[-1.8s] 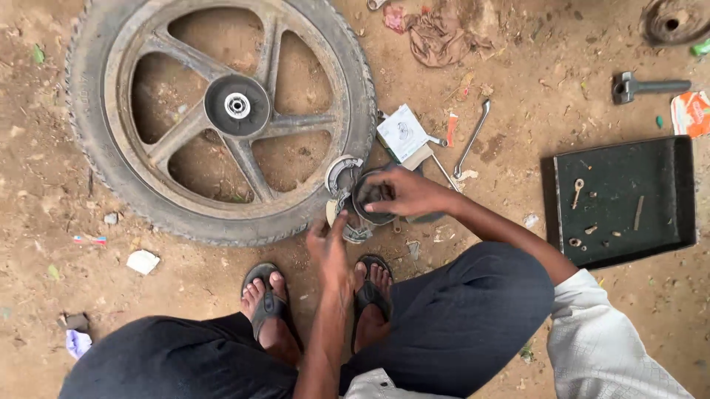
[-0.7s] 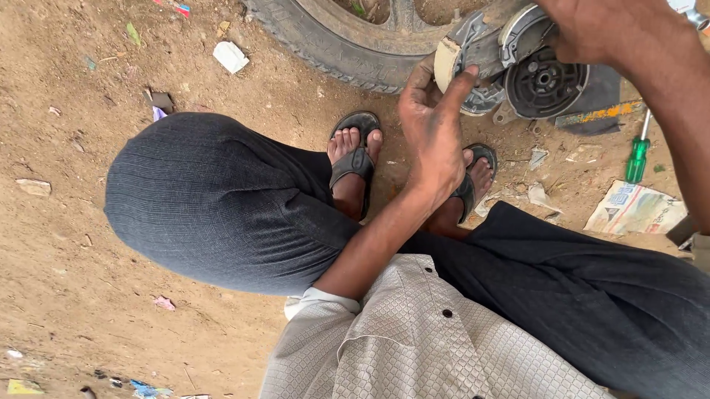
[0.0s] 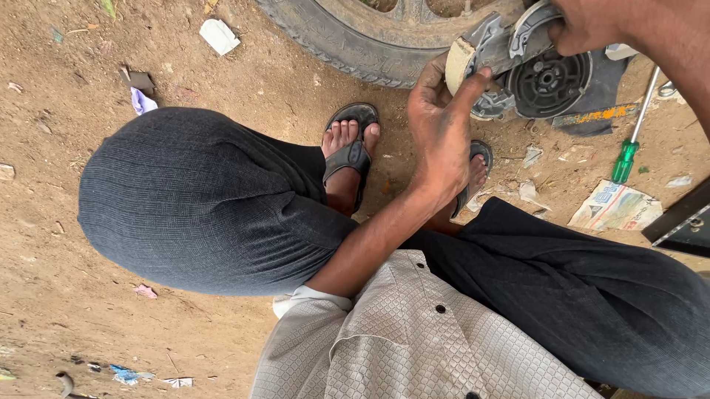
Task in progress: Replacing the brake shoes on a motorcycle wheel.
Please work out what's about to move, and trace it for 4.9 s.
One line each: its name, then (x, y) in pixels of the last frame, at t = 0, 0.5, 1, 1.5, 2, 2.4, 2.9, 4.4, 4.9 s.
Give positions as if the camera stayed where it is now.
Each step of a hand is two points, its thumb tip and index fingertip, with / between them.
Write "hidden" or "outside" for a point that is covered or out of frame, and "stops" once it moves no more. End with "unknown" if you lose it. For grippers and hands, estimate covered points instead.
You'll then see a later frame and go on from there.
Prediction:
curved brake shoe with beige lining: (467, 60) (474, 58) (481, 52) (479, 52) (475, 68) (474, 75) (524, 81) (595, 261) (594, 255)
curved brake shoe with springs: (530, 22) (557, 16) (541, 16) (569, 13) (590, 28) (601, 35) (658, 111) (637, 284) (654, 293)
left hand: (484, 77)/(476, 60) (491, 70)/(483, 57) (502, 62)/(490, 49) (496, 61)/(486, 47) (485, 76)/(485, 65) (487, 82)/(486, 76) (531, 103)/(520, 71) (596, 301)/(603, 237) (595, 295)/(596, 242)
right hand: (562, 37)/(562, 9) (578, 31)/(588, 17) (574, 38)/(548, 32) (571, 32)/(580, 9) unknown

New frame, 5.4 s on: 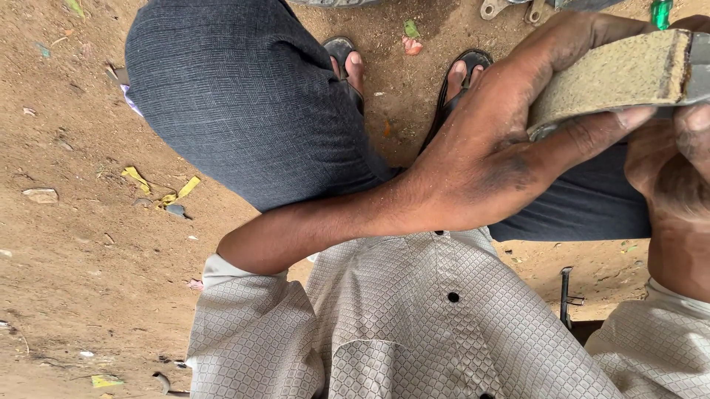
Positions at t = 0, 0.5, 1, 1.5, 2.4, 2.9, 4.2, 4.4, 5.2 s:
curved brake shoe with beige lining: (616, 75) (566, 69) (544, 82) (545, 68) (557, 76) (544, 78) (570, 118) (572, 133) (558, 78)
curved brake shoe with springs: (646, 120) (601, 122) (558, 141) (620, 89) (647, 97) (683, 85) (632, 117) (635, 135) hidden
left hand: (626, 125)/(627, 53) (583, 109)/(582, 67) (563, 111)/(567, 57) (564, 84)/(573, 40) (613, 167)/(604, 17) (599, 162)/(568, 13) (555, 165)/(579, 55) (531, 164)/(594, 51) (594, 174)/(550, 22)
right hand: (679, 106)/(665, 63) (625, 73)/(589, 68) (583, 101)/(567, 106) (588, 123)/(578, 93) (567, 132)/(553, 116) (605, 131)/(585, 88) (602, 146)/(589, 127) (595, 143)/(596, 118) unknown

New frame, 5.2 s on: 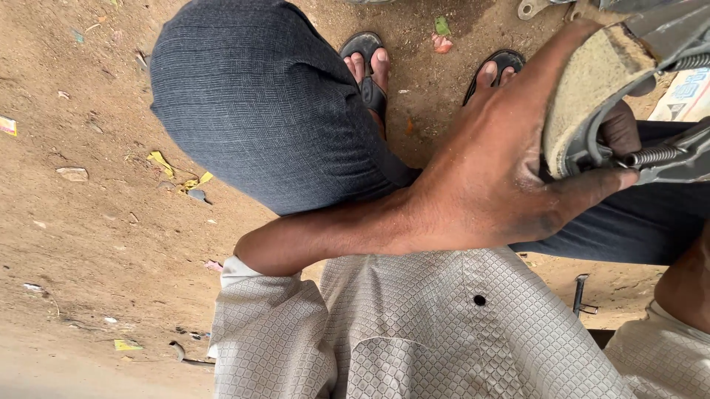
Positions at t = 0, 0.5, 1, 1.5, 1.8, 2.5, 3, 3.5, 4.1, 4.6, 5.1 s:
curved brake shoe with beige lining: (588, 91) (603, 107) (616, 118) (613, 115) (609, 116) (618, 157) (604, 166) (598, 160) (604, 170) (605, 162) (575, 191)
curved brake shoe with springs: hidden hidden hidden hidden hidden hidden hidden (648, 236) (657, 211) (679, 168) (684, 170)
left hand: (618, 189)/(585, 35) (606, 215)/(592, 48) (610, 218)/(606, 38) (607, 219)/(603, 40) (610, 225)/(588, 53) (595, 244)/(601, 99) (581, 233)/(590, 105) (569, 231)/(615, 85) (574, 230)/(608, 111) (605, 233)/(678, 92) (611, 229)/(657, 165)

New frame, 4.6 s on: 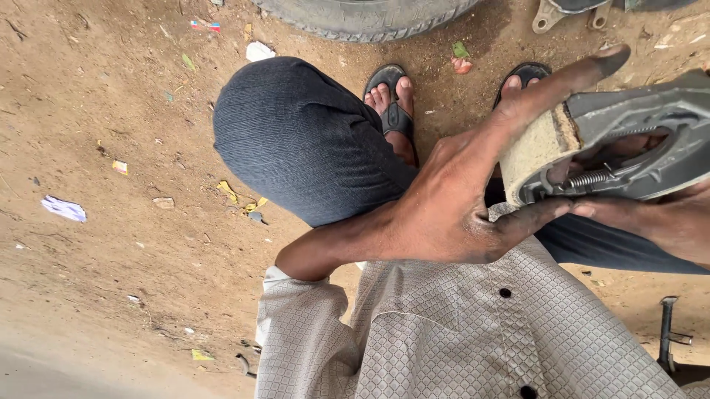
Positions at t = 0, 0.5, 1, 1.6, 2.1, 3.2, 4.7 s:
curved brake shoe with beige lining: (541, 150) (525, 176) (581, 188) (506, 89) (544, 152) (514, 189) (566, 155)
curved brake shoe with springs: (682, 155) (689, 157) (636, 178) (615, 97) (616, 142) (616, 166) (638, 59)
left hand: (568, 212)/(561, 90) (566, 206)/(577, 147) (569, 184)/(597, 164) (542, 176)/(567, 160) (557, 165)/(581, 133) (535, 136)/(541, 96) (542, 110)/(524, 73)
right hand: (567, 200)/(561, 175) (575, 192)/(584, 164) (576, 207)/(604, 131) (574, 186)/(580, 148) (574, 156)/(588, 118) (620, 127)/(628, 71) (628, 129)/(658, 77)

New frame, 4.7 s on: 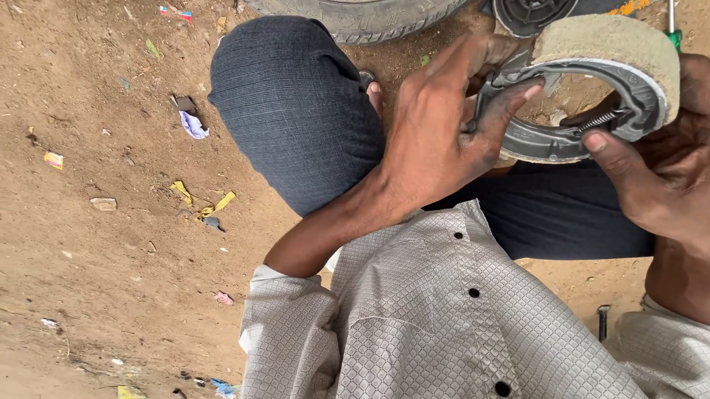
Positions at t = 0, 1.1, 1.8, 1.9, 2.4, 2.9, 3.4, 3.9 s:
curved brake shoe with beige lining: (544, 144) (350, 71) (535, 25) (552, 22) (574, 32) (590, 52) (571, 42) outside
curved brake shoe with springs: (610, 53) outside outside outside outside outside outside outside
left hand: (530, 91)/(514, 54) (425, 10)/outside outside outside outside outside outside outside
right hand: (595, 126)/(621, 80) (589, 94)/outside (641, 26)/outside (633, 13)/outside outside outside outside outside

